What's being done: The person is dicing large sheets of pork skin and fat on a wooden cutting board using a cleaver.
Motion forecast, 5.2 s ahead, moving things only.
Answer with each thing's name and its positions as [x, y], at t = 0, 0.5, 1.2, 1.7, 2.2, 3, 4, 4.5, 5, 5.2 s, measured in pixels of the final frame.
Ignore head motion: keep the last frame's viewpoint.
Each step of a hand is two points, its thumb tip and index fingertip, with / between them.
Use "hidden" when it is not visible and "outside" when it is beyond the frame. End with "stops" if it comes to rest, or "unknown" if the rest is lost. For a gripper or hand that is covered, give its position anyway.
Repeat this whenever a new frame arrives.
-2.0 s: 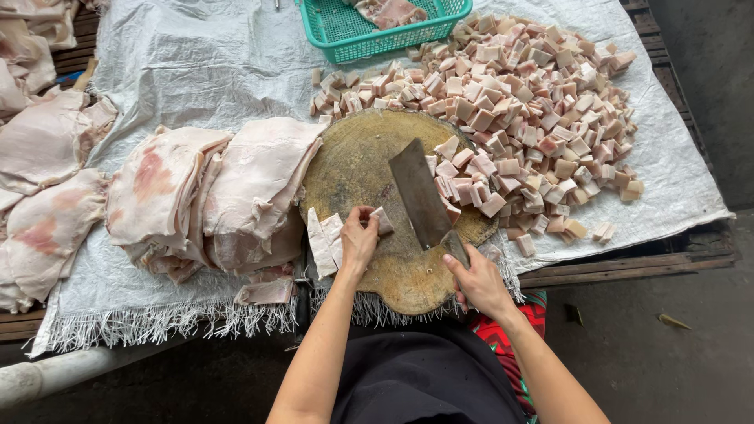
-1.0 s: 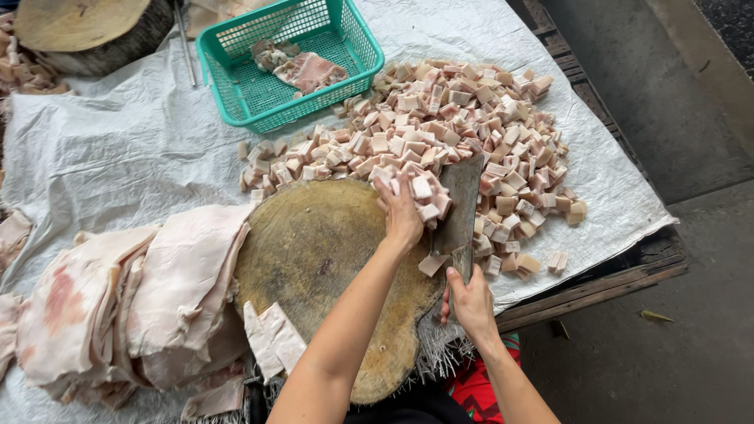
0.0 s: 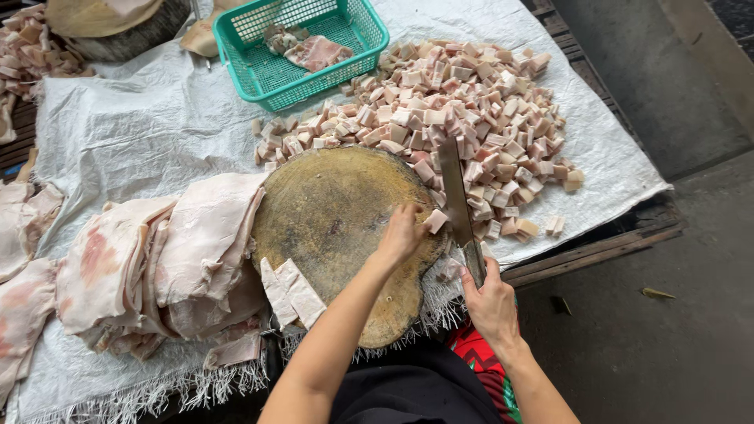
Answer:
steel cleaver: [456, 200] [456, 205] [380, 235] [397, 237] [382, 241] [357, 207] [356, 244] [366, 228] [354, 242] [346, 223]
rectangular strip of pork skin: [302, 293] [302, 293] [297, 306] [325, 290] [347, 268] [347, 267] [348, 263] [345, 266] [334, 271] [341, 264]
single pork cube: [435, 220] [419, 175] hidden hidden hidden hidden hidden hidden hidden hidden
left hand: [430, 226]/[420, 209] [420, 182]/[418, 167] [291, 290]/[276, 265] [325, 278]/[321, 276] [330, 274]/[323, 271] [331, 274]/[329, 269] [335, 265]/[333, 261] [332, 271]/[331, 265] [325, 273]/[325, 269] [332, 266]/[332, 261]
right hand: [463, 270]/[475, 258] [460, 270]/[469, 262] [408, 300]/[419, 284] [420, 298]/[435, 277] [410, 298]/[421, 280] [385, 291]/[398, 280] [387, 293]/[400, 284] [398, 288]/[409, 281] [389, 297]/[402, 291] [383, 290]/[395, 279]

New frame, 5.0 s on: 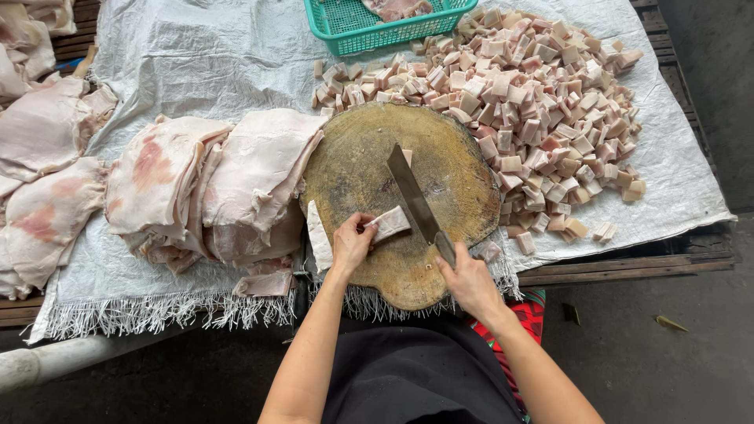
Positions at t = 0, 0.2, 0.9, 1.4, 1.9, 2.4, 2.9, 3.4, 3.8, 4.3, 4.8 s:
steel cleaver: [415, 200] [420, 177] [418, 195] [399, 200] [399, 192] [431, 197] [443, 198] [416, 145] [414, 202] [406, 191] [413, 149]
tapered strip of pork skin: [318, 237] [318, 237] [318, 237] [318, 237] [318, 237] [313, 246] [409, 215] [396, 212] [381, 218] [399, 218] [394, 219]
left hand: [375, 226]/[374, 222] [384, 220]/[383, 216] [387, 218]/[387, 213] [389, 218]/[385, 214] [335, 221]/[329, 210] [329, 257]/[312, 254] [380, 220]/[379, 216] [369, 218]/[368, 212] [366, 222]/[366, 215] [385, 221]/[383, 218] [387, 220]/[385, 218]
right hand: [440, 259]/[451, 258] [445, 248]/[455, 242] [440, 256]/[449, 256] [425, 264]/[441, 257] [430, 260]/[440, 259] [449, 256]/[459, 260] [456, 254]/[468, 257] [444, 239]/[456, 229] [441, 256]/[454, 251] [431, 256]/[443, 252] [440, 246]/[453, 238]

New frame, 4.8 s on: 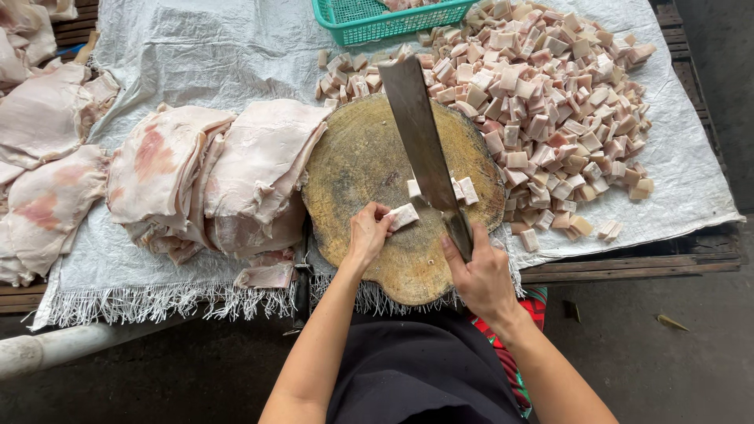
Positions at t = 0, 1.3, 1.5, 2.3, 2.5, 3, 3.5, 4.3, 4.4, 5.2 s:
steel cleaver: [421, 143] [505, 169] [529, 143] [455, 170] [452, 176] [457, 184] stops
large sheet of pork skin: [270, 150] [270, 150] [270, 150] [270, 150] [271, 147] [264, 130] [269, 154] [288, 150] [292, 152] [318, 152]
small handful of pork cubes: [454, 191] [484, 149] [512, 118] hidden hidden hidden hidden hidden hidden hidden
left hand: [391, 214]/[389, 212] [471, 177]/[451, 128] [492, 146]/[489, 101] [304, 175]/[284, 154] [267, 198]/[234, 170] [229, 124]/[220, 113] [225, 133]/[217, 139] [251, 151]/[240, 155] [262, 154]/[238, 144] [320, 167]/[319, 169]
right hand: [446, 243]/[458, 235] [499, 231]/[503, 240] [518, 208]/[523, 209] [470, 236]/[477, 230] [468, 244]/[477, 236] [467, 246]/[484, 241] stops

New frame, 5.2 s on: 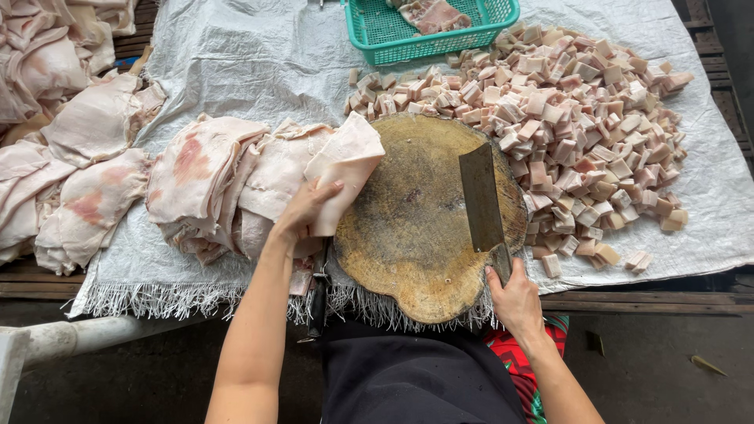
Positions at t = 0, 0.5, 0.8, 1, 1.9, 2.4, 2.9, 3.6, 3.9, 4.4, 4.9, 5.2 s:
steel cleaver: [482, 205] [503, 208] [545, 203] [480, 226] [505, 212] [497, 206] [449, 222] [440, 176] [433, 153] [456, 149] [454, 215] [460, 185]
large sheet of pork skin: [342, 168] [418, 228] [436, 232] [428, 236] [406, 227] [403, 228] [406, 224] [403, 220] [400, 218] [394, 220] [399, 227] [399, 225]
left hand: [342, 183]/[342, 184] [474, 218]/[469, 195] [398, 200]/[379, 186] [377, 204]/[371, 199] [452, 226]/[443, 204] [442, 216]/[438, 206] [418, 189]/[424, 185] [431, 200]/[430, 189] [430, 205]/[434, 192] [420, 211]/[427, 205] stops
right hand: [488, 267]/[505, 266] [507, 275]/[518, 267] [534, 276]/[548, 271] [492, 288]/[507, 277] [500, 278]/[521, 268] [496, 279]/[510, 271] [460, 285]/[481, 271] [452, 236]/[469, 232] [448, 215]/[466, 206] [470, 209]/[482, 204] [473, 287]/[484, 274] [467, 276]/[483, 259]

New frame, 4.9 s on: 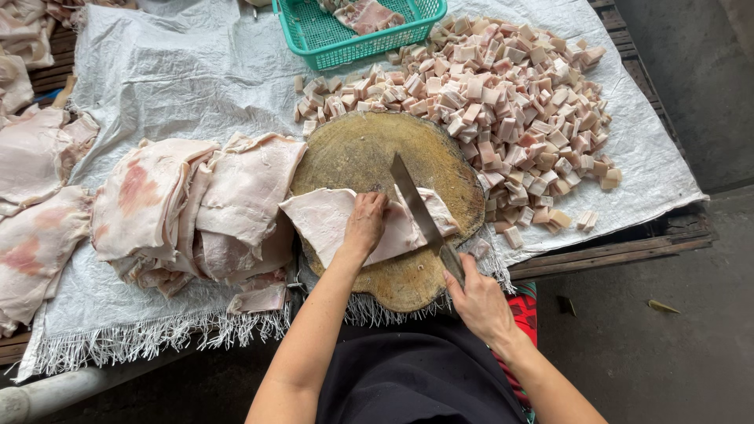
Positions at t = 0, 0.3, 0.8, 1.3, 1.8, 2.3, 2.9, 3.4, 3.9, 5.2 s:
steel cleaver: [418, 206] [420, 177] [413, 177] [469, 176] [461, 198] [396, 194] [460, 202] [424, 202] [421, 200] [414, 151]
large sheet of pork skin: [368, 226] [367, 224] [344, 231] [348, 231] [348, 231] [348, 231] [354, 231] [369, 221] stops
reddish pork skin offcut: hidden hidden [429, 218] [429, 218] [414, 213] [261, 279] [256, 288] stops
left hand: [386, 213]/[386, 195] [382, 212]/[387, 198] [372, 237]/[379, 226] [419, 205]/[389, 196] [407, 214]/[393, 189] [250, 280]/[256, 259] [316, 226]/[289, 228] [346, 230]/[321, 221] [344, 226]/[311, 202] [384, 212]/[395, 198]
right hand: [447, 273]/[455, 259] [440, 263]/[452, 244] [441, 229]/[447, 228] [481, 251]/[493, 238] [473, 258]/[487, 247] [423, 254]/[434, 240] [470, 261]/[488, 245] [447, 261]/[459, 242] [441, 262]/[456, 241] [438, 203]/[445, 200]

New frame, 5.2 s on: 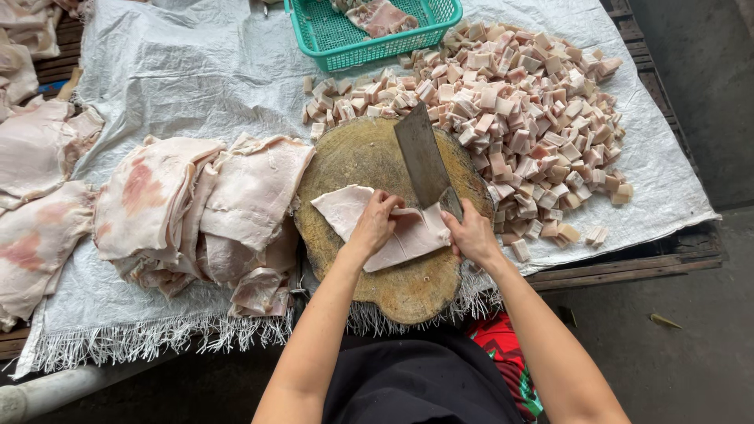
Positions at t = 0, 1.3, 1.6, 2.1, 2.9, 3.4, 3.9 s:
steel cleaver: [423, 160] [440, 215] [407, 200] [399, 156] [401, 181] [424, 171] [427, 221]
large sheet of pork skin: [379, 227] [377, 227] [373, 228] [374, 226] [370, 241] [367, 245] [368, 239]
left hand: [389, 221]/[401, 206] [382, 201]/[379, 177] [373, 197]/[363, 191] [375, 201]/[368, 188] [372, 232]/[379, 222] [370, 232]/[374, 226] [374, 218]/[376, 214]
right hand: [446, 214]/[453, 211] [460, 275]/[470, 262] [431, 268]/[442, 254] [430, 251]/[440, 234] [426, 231]/[433, 225] [444, 278]/[457, 258] [449, 281]/[461, 266]

